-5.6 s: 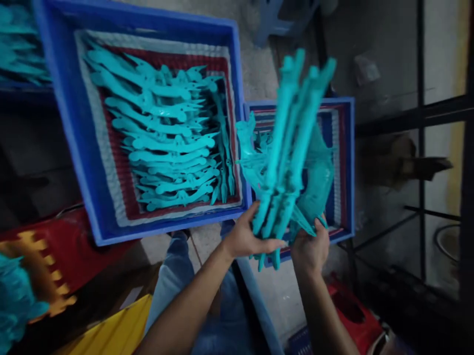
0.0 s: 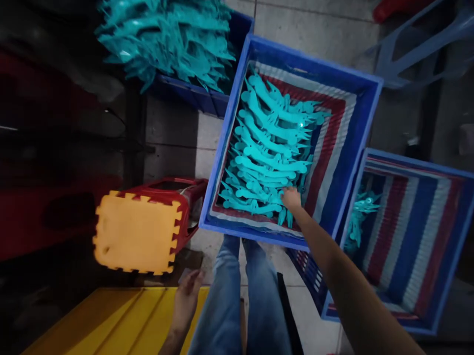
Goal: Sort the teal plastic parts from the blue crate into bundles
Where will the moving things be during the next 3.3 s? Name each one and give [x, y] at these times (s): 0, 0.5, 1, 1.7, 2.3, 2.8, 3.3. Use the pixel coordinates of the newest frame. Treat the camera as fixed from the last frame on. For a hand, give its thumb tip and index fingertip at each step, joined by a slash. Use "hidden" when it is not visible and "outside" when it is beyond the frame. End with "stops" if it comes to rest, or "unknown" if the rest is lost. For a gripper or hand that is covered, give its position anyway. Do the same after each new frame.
bundle of teal plastic parts: hidden hidden [283, 205] [334, 194] [256, 169] [268, 205] [241, 219]
left hand: [205, 271]/[203, 271] [258, 229]/[257, 231] [305, 214]/[302, 213] unknown
right hand: [283, 193]/[281, 190] [283, 181]/[282, 172] [307, 235]/[297, 214] [357, 257]/[356, 239] [269, 201]/[265, 197] [277, 217]/[274, 210] [285, 178]/[287, 170]

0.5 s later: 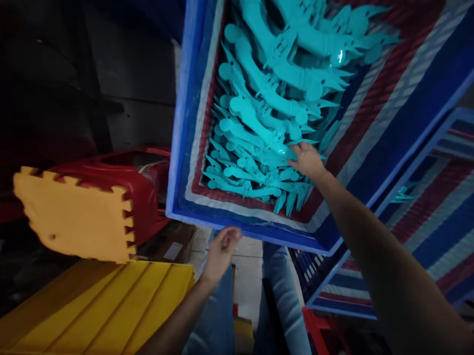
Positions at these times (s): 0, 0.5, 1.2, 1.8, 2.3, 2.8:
bundle of teal plastic parts: hidden [281, 198] [367, 195] [251, 143] [260, 196] [224, 210]
left hand: [239, 232]/[239, 231] [312, 224]/[307, 217] unknown
right hand: [286, 163]/[288, 150] [308, 256]/[300, 218] [385, 306]/[392, 278] [265, 187]/[261, 181] [266, 224]/[263, 212] [290, 157]/[295, 147]

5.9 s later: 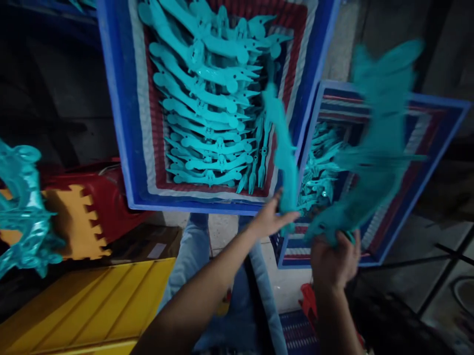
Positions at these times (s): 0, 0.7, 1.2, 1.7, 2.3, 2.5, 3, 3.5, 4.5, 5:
bundle of teal plastic parts: [284, 158] [169, 170] [182, 178] [262, 159] [211, 170] [176, 170] [202, 177] [309, 162] outside outside
teal plastic part: hidden hidden [227, 185] [335, 163] hidden hidden hidden hidden hidden hidden
teal plastic part: hidden hidden hidden hidden hidden hidden [239, 188] [362, 175] hidden hidden
left hand: [300, 218]/[294, 193] [200, 189]/[198, 193] [213, 189]/[209, 191] [292, 204]/[283, 193] [233, 193]/[229, 191] [200, 195]/[198, 193] [231, 193]/[223, 192] [327, 224]/[310, 208] outside unknown
right hand: [316, 232]/[322, 223] [236, 178]/[232, 169] [233, 186]/[228, 182] [322, 218]/[321, 202] [252, 191]/[250, 180] [243, 163]/[240, 157] [245, 191]/[240, 183] [379, 234]/[371, 215] [234, 145]/[233, 146] [228, 177]/[231, 167]

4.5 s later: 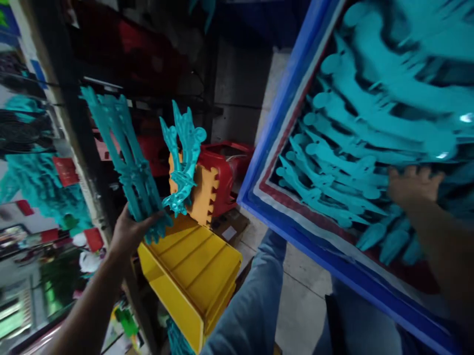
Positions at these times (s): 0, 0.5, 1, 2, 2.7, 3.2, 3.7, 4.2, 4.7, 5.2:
bundle of teal plastic parts: [130, 168] [162, 170] [184, 171] stops
bundle of teal plastic parts: hidden [375, 191] [445, 259] outside [299, 209] [320, 230] [297, 214] [419, 261] hidden [348, 213]
right hand: [391, 171]/[385, 172] [382, 231]/[387, 212] [441, 324]/[432, 271] outside [382, 216]/[369, 198] [390, 241]/[389, 223] [360, 205]/[358, 190] [448, 342]/[423, 287] unknown

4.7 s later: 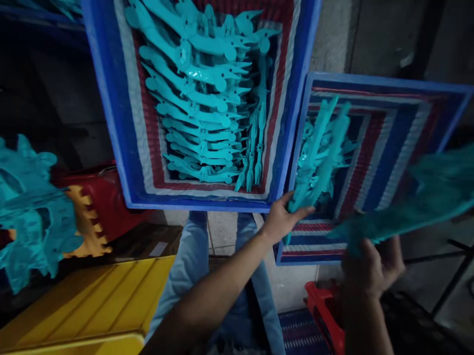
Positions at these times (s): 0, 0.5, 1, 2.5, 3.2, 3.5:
bundle of teal plastic parts: [318, 163] [169, 168] [140, 177] [325, 187] [371, 185] [325, 171]
teal plastic part: hidden hidden hidden [366, 187] outside hidden
left hand: [312, 208]/[305, 195] [190, 194]/[190, 191] [161, 204]/[159, 204] [344, 239]/[324, 212] [366, 235]/[349, 215] [338, 229]/[319, 208]

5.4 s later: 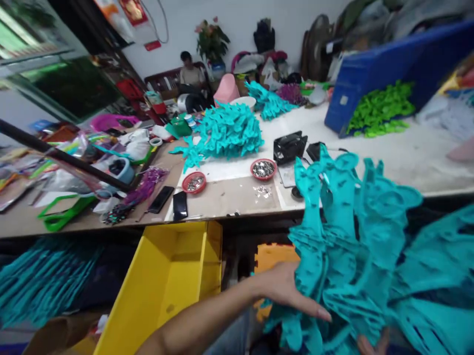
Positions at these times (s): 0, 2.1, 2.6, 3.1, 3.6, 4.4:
left hand: [328, 325]/[334, 279] outside outside unknown

